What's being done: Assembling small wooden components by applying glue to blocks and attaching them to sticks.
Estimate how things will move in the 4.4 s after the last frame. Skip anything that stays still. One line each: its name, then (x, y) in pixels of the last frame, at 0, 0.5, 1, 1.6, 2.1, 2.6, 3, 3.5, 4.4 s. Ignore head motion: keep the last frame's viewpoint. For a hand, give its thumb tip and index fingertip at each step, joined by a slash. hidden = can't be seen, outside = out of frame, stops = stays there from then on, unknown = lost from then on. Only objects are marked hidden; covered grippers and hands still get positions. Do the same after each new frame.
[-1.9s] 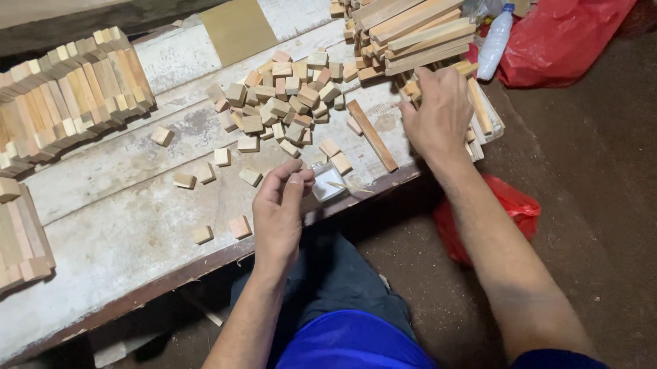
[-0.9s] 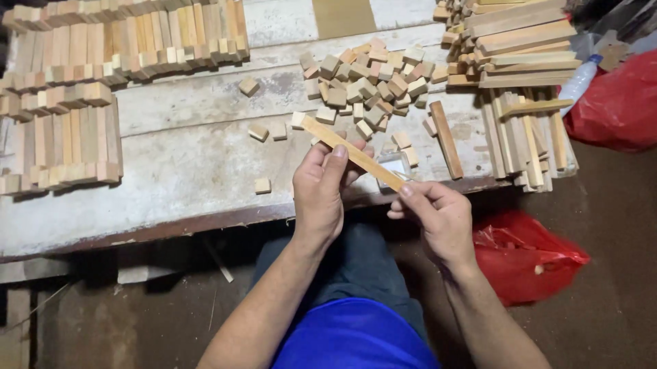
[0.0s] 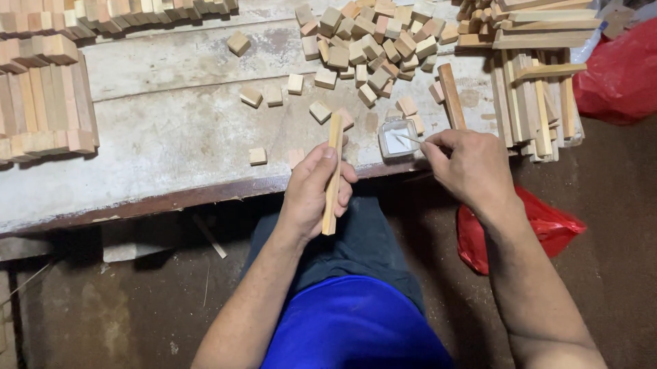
yellowish wooden stick: (333, 174) (335, 179) (348, 186) (347, 192) (328, 172) (313, 162) (307, 162) (309, 163) (301, 170)
thin glue applicator stick: (419, 142) (411, 140) (396, 147) (398, 145) (377, 183) (337, 213) (336, 219) (329, 221) (394, 157)
left hand: (332, 151)/(348, 143) (333, 155)/(352, 149) (350, 162)/(369, 157) (351, 169)/(370, 160) (326, 147)/(346, 141) (307, 135)/(330, 126) (301, 135)/(324, 126) (303, 136)/(326, 129) (294, 145)/(312, 136)
right hand: (424, 146)/(425, 143) (420, 141)/(417, 141) (416, 156)/(414, 153) (422, 148)/(417, 154) (402, 182)/(398, 180) (365, 215)/(363, 208) (366, 221)/(365, 209) (364, 223)/(363, 210) (381, 85)/(387, 76)

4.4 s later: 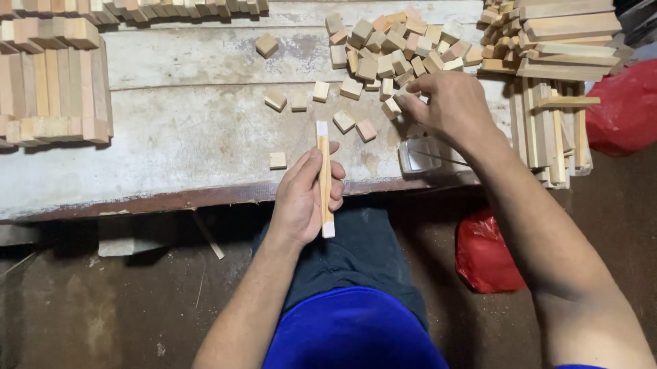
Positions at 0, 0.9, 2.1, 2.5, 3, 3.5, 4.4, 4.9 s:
yellowish wooden stick: (325, 179) (331, 151) (358, 177) (362, 178) (368, 184) (352, 247) (359, 243) (362, 246)
pale cream wooden block: hidden (377, 145) (381, 172) (383, 175) (385, 184) (391, 202) (384, 187) (385, 189)
left hand: (319, 154)/(335, 145) (334, 158)/(338, 137) (379, 196)/(366, 160) (381, 198)/(370, 165) (385, 205)/(374, 175) (377, 195)/(389, 205) (372, 189)/(388, 194) (374, 189)/(391, 193)
right hand: (404, 101)/(410, 93) (381, 147)/(380, 149) (383, 180)/(387, 150) (388, 183)/(386, 155) (386, 189)/(378, 160) (389, 206)/(372, 190) (382, 190)/(367, 181) (375, 192)/(367, 189)

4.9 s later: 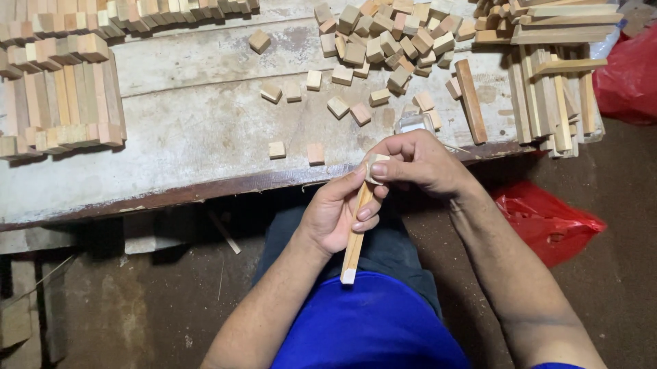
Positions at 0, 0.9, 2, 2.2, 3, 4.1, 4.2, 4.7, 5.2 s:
yellowish wooden stick: (358, 225) (360, 218) (278, 162) (312, 178) (332, 185) (336, 195) (338, 193) (345, 200) (347, 198)
pale cream wooden block: (377, 168) (371, 155) (318, 207) (325, 231) (333, 238) (325, 251) (327, 254) (332, 266) (331, 270)
pinkish wooden block: hidden hidden hidden hidden (435, 33) (390, 135) (384, 149) (366, 167) (368, 171)
left hand: (366, 169)/(383, 172) (359, 166)/(379, 169) (270, 144)/(274, 132) (318, 157)/(318, 145) (336, 159)/(341, 156) (341, 169)/(346, 151) (345, 171)/(349, 148) (361, 186)/(364, 159) (373, 187)/(367, 165)
right hand: (367, 171)/(361, 170) (363, 161)/(375, 171) (449, 96)/(448, 92) (459, 67)/(467, 49) (421, 48)/(430, 23) (399, 151)/(406, 114) (392, 165)/(399, 128) (370, 182)/(376, 152) (375, 184)/(380, 157)

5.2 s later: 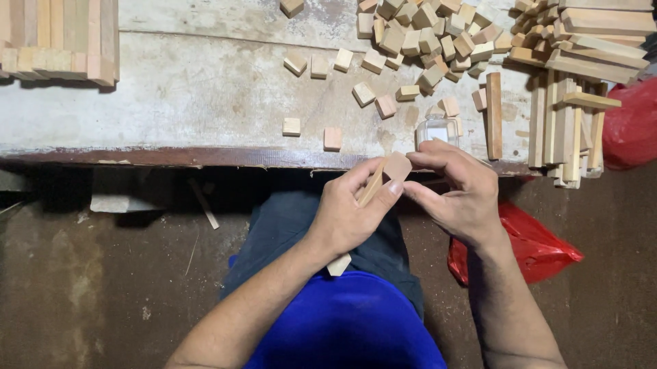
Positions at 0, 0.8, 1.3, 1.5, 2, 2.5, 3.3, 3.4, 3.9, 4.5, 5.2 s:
yellowish wooden stick: (368, 192) (364, 224) (364, 227) (363, 227) (364, 230) (365, 230) (368, 229) (368, 230) (369, 223) (368, 223) (365, 211)
pale cream wooden block: (339, 264) (349, 276) (349, 283) (347, 283) (349, 286) (351, 287) (357, 291) (358, 290) (355, 279) (358, 279) (354, 273)
pinkish wooden block: (396, 167) (406, 177) (405, 181) (405, 182) (408, 182) (401, 179) (401, 169) (401, 171) (401, 170) (398, 164) (391, 150)
left hand: (399, 185)/(394, 161) (388, 174)/(402, 181) (389, 178)/(400, 189) (390, 179)/(399, 191) (395, 181)/(403, 193) (387, 173)/(398, 189) (389, 173)/(398, 186) (389, 174)/(397, 186) (393, 186)/(402, 185) (389, 178)/(400, 184) (376, 167)/(389, 175)
right hand: (401, 182)/(414, 155) (411, 176)/(402, 161) (410, 182)/(400, 165) (409, 185)/(400, 166) (412, 191)/(391, 180) (406, 189)/(385, 179) (408, 175)/(388, 171) (407, 176)/(388, 174) (405, 175)/(385, 167) (402, 169)/(382, 163) (399, 145)/(389, 154)

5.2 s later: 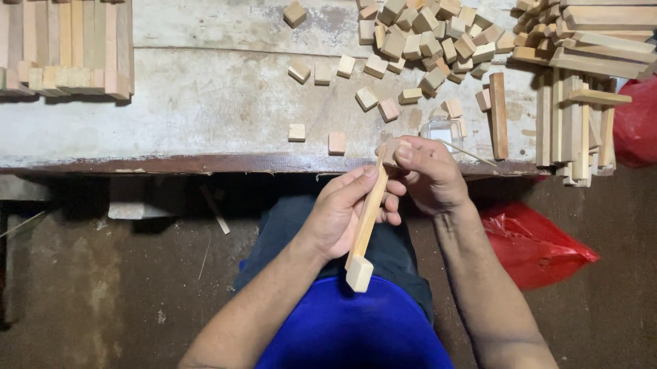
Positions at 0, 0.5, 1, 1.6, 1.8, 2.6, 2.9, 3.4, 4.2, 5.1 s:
yellowish wooden stick: (369, 213) (325, 171) (213, 72) (153, 45) (149, 42) (130, 37) (137, 43) stops
pale cream wooden block: (359, 274) (333, 228) (213, 130) (152, 88) (150, 82) (124, 80) (128, 83) stops
pinkish wooden block: (393, 153) (316, 102) (199, 0) outside outside outside outside stops
left hand: (378, 170)/(392, 177) (312, 133)/(330, 130) (151, 117)/(173, 128) (136, 124)/(148, 124) (139, 123)/(150, 121) (142, 124)/(151, 121) (145, 124)/(155, 120) (225, 76)/(305, 74) (441, 96)/(445, 93) (441, 87)/(445, 89)
right hand: (401, 147)/(392, 156) (333, 168)/(332, 173) (213, 75)/(229, 88) (158, 46)/(168, 58) (147, 45)/(163, 54) (138, 46)/(141, 52) (146, 50)/(154, 56) (293, 73)/(282, 44) (564, 54)/(575, 43) outside

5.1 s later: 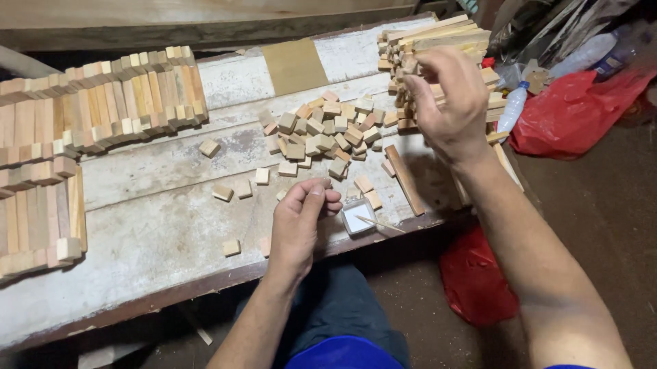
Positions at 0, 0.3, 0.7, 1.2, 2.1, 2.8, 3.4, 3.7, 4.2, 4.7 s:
thin glue applicator stick: (380, 223) (380, 223) (378, 223) (376, 221) (358, 223) (345, 230) (333, 289) (325, 312) (325, 314) (378, 236)
light brown wooden stick: (413, 77) (320, 188) (265, 235) (297, 264) (302, 277) (303, 287) (291, 263) (281, 259) (278, 261) (288, 267)
left hand: (320, 187)/(329, 184) (290, 186)/(303, 172) (248, 213)/(275, 192) (291, 243)/(306, 232) (298, 253)/(314, 241) (298, 256)/(317, 242) (279, 238)/(293, 230) (267, 234)/(280, 229) (263, 236)/(278, 228) (276, 237)/(290, 237)
right hand: (405, 75)/(416, 63) (363, 225)/(381, 206) (336, 245)/(336, 235) (380, 232)/(378, 214) (378, 231)/(376, 237) (363, 238)/(360, 244) (342, 291)/(338, 289) (331, 317)/(326, 313) (331, 320)/(327, 313) (388, 246)/(388, 237)

